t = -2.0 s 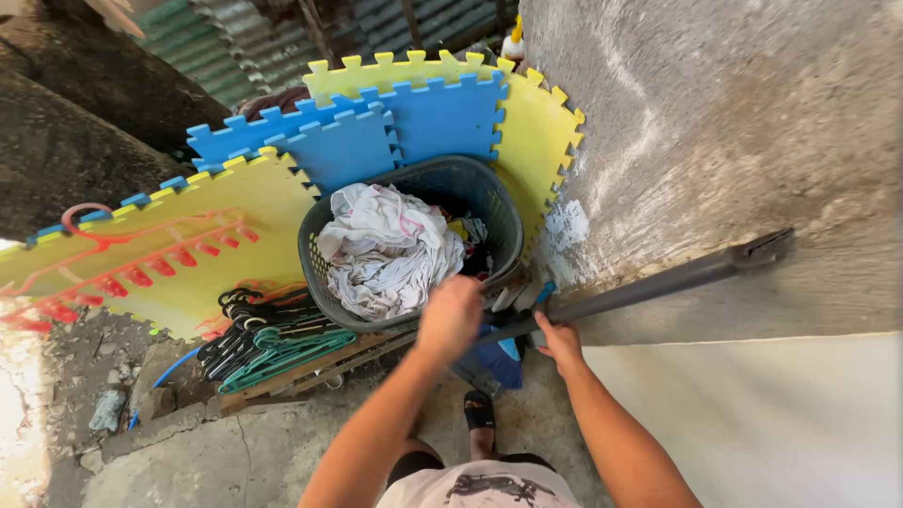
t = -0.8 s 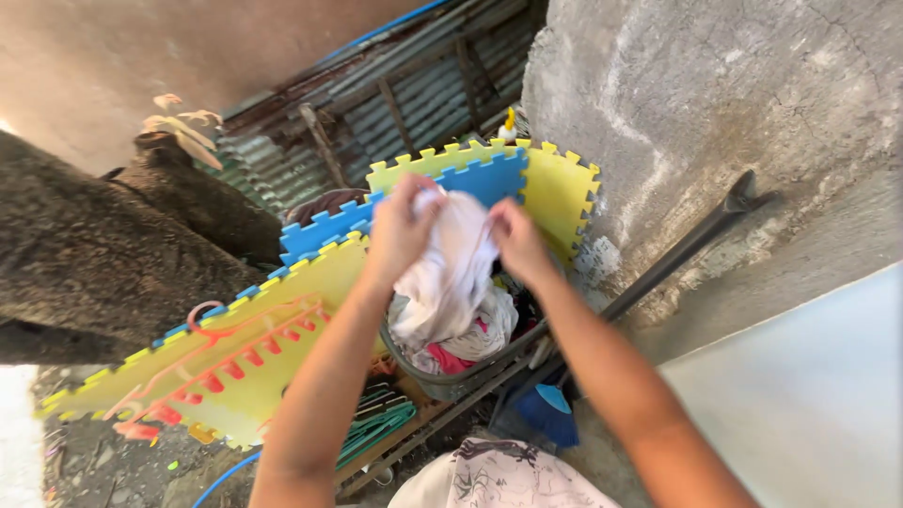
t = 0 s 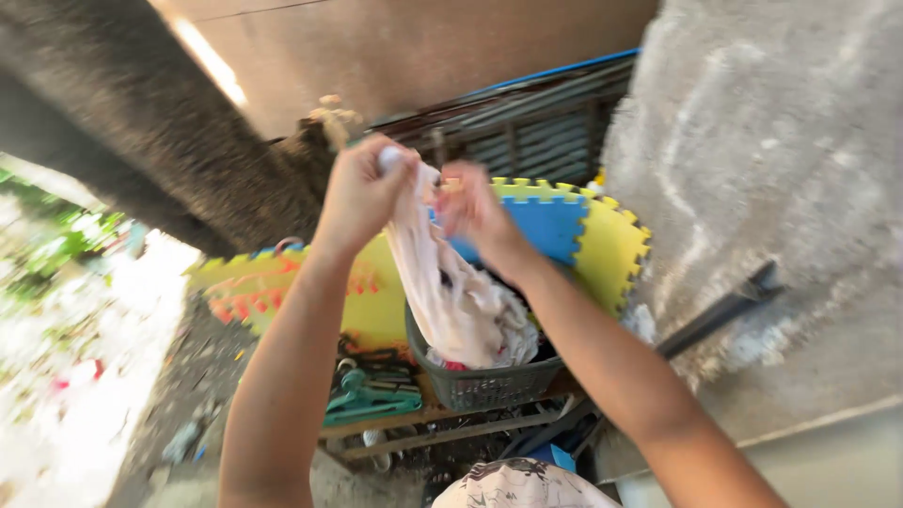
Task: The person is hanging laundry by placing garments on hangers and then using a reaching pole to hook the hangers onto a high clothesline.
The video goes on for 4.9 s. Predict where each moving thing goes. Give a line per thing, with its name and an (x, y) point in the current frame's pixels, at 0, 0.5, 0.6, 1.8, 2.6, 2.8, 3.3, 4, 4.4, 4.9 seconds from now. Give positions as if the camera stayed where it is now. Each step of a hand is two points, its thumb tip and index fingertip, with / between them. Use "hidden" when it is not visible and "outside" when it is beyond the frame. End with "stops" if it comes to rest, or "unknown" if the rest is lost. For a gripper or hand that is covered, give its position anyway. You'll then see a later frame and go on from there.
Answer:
white long-sleeved shirt: (444, 275) (236, 369) (222, 400) outside (253, 484) (254, 483) outside outside outside outside
green plastic hanger: (372, 395) (372, 395) (372, 395) (372, 395) (364, 393) (359, 402) (329, 427) (274, 348) (167, 285) outside
left hand: (412, 159)/(411, 165) (93, 255)/(111, 267) (69, 292)/(78, 312) outside (270, 482)/(274, 500) (264, 481)/(271, 491) (239, 446)/(251, 450) (261, 470)/(273, 474) (36, 477)/(74, 462) outside
right hand: (445, 214)/(444, 176) (290, 376)/(288, 356) (280, 375)/(278, 365) (375, 370)/(369, 352) (373, 381)/(378, 377) (353, 385)/(358, 379) (285, 382)/(289, 382) (277, 368)/(276, 372) (186, 315)/(142, 394) outside/(79, 431)

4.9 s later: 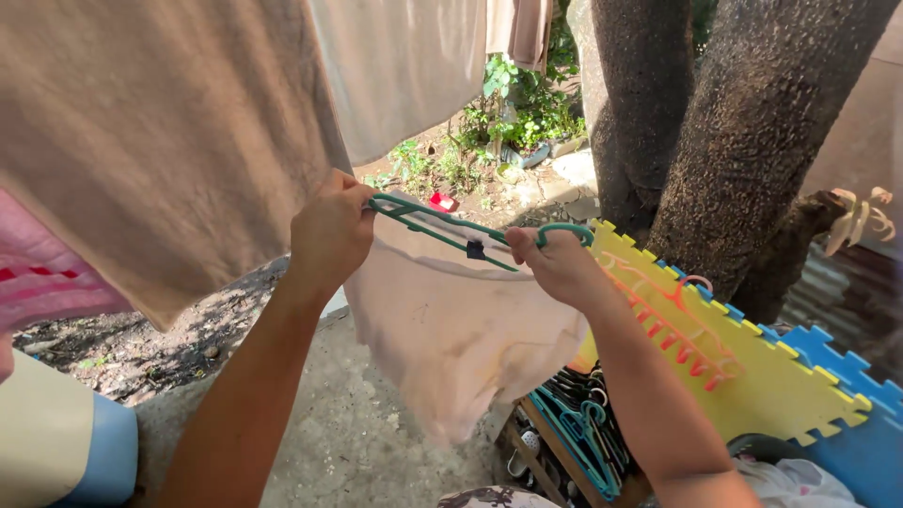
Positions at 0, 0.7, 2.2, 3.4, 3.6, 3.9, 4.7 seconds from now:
black forked reaching pole: hidden hidden outside (240, 430) (141, 419) outside hidden
white long-sleeved shirt: (459, 332) (511, 362) outside (21, 494) outside outside hidden
green plastic hanger: (473, 237) (532, 258) outside (32, 137) outside hidden hidden
left hand: (376, 206)/(379, 197) (454, 264)/(444, 264) outside (304, 465)/(257, 445) (214, 434)/(168, 420) outside unknown
right hand: (515, 231)/(524, 262) (518, 242)/(542, 252) outside (127, 392)/(183, 376) outside/(32, 355) (157, 421)/(142, 390) outside

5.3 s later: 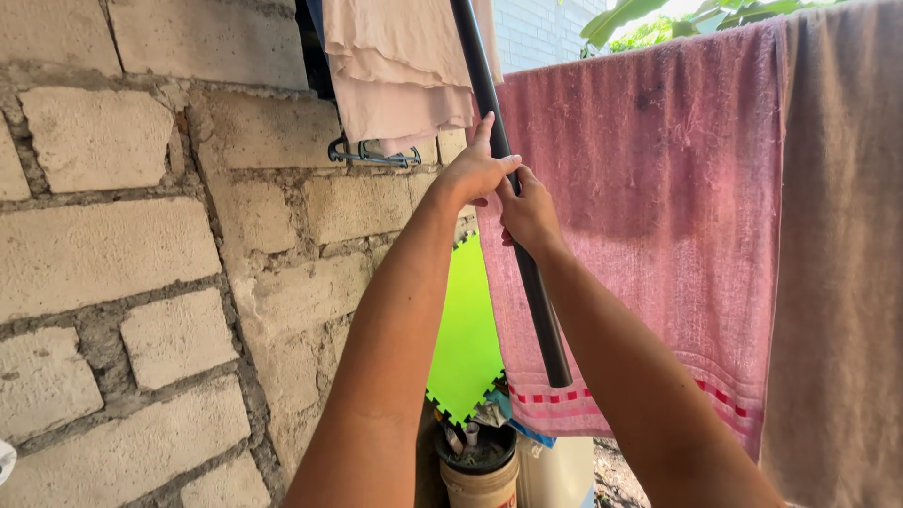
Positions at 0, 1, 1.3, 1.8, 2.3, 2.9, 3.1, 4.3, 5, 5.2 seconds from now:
black forked reaching pole: (491, 120) (549, 308) (760, 496) hidden hidden hidden hidden hidden hidden hidden
left hand: (519, 161)/(483, 109) (580, 237)/(554, 235) (830, 499)/(787, 480) unknown
right hand: (497, 173)/(504, 169) (533, 370)/(557, 339) outside unknown

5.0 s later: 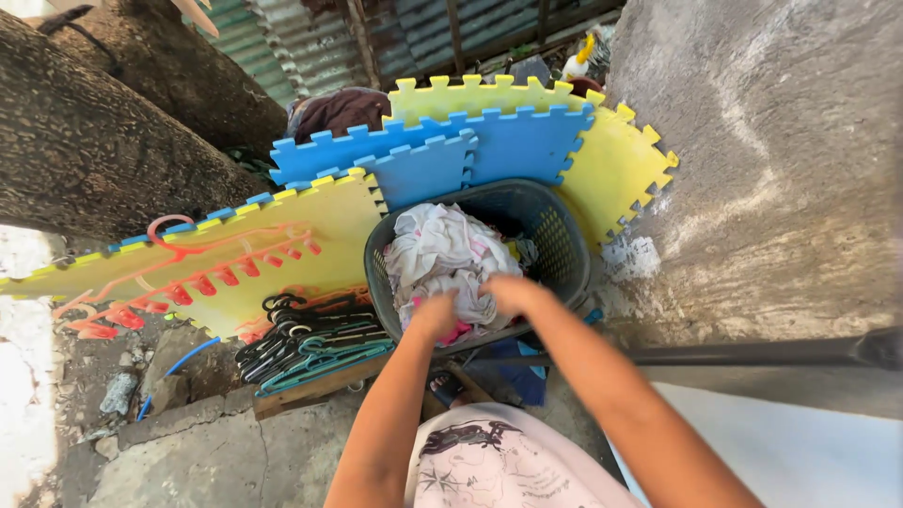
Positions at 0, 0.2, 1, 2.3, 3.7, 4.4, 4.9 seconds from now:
white tank top: (470, 299) (463, 296) (439, 285) outside (240, 500) (260, 486) (251, 501)
blue plastic hanger: hidden hidden hidden hidden (341, 361) (339, 355) (315, 400)
left hand: (448, 318)/(455, 291) (443, 320)/(441, 309) (317, 220)/(310, 235) outside outside (246, 504)/(268, 503) outside
right hand: (501, 303)/(479, 295) (486, 289)/(482, 284) (479, 198)/(466, 172) outside (368, 363)/(366, 348) (363, 355)/(360, 342) (342, 383)/(343, 376)

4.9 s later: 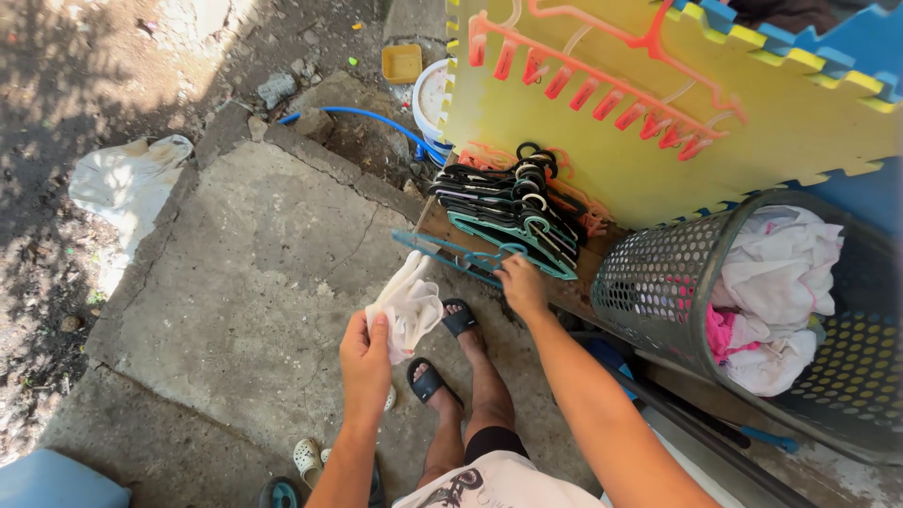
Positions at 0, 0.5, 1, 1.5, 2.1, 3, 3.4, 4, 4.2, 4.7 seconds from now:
black forked reaching pole: (698, 430) (698, 430) (698, 430) (698, 430) (698, 430) (698, 430) (698, 430) outside outside outside
white tank top: (406, 308) (246, 474) hidden hidden hidden outside outside hidden hidden hidden
blue plastic hanger: (463, 260) (424, 272) (249, 370) (353, 366) outside outside outside outside outside outside
left hand: (380, 315)/(391, 314) (260, 325)/(264, 297) (194, 464)/(138, 445) (189, 413)/(174, 402) (290, 473)/(289, 450) outside outside outside outside unknown
right hand: (498, 269)/(502, 265) (483, 279)/(473, 270) (358, 312)/(346, 296) (369, 426)/(379, 399) outside outside outside outside outside outside

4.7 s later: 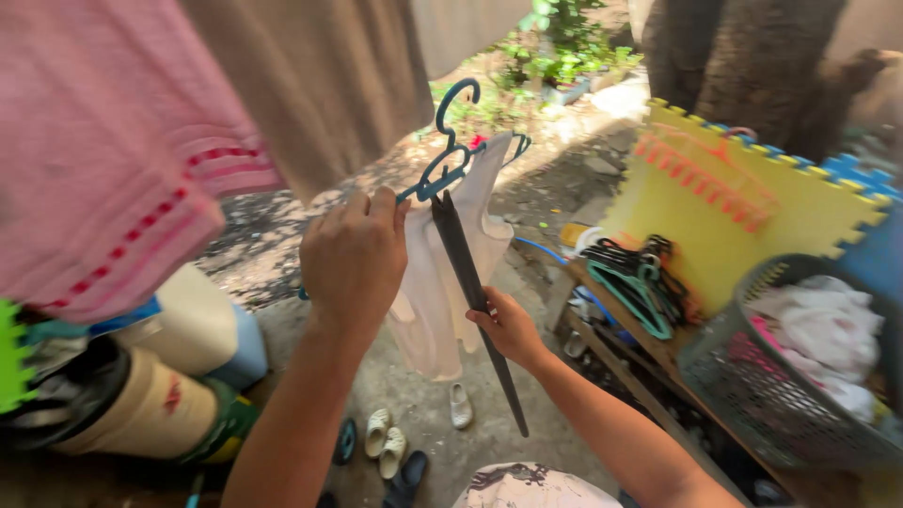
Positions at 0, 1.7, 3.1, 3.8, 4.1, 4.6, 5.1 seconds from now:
black forked reaching pole: (480, 308) outside hidden outside (361, 188) (673, 288) outside
left hand: (408, 204)/(385, 203) outside outside outside (378, 152)/(360, 148) (746, 320)/(732, 305) outside
right hand: (469, 314)/(476, 295) (104, 296)/(74, 278) outside (121, 249)/(82, 181) (377, 255)/(376, 232) (644, 337)/(657, 324) outside

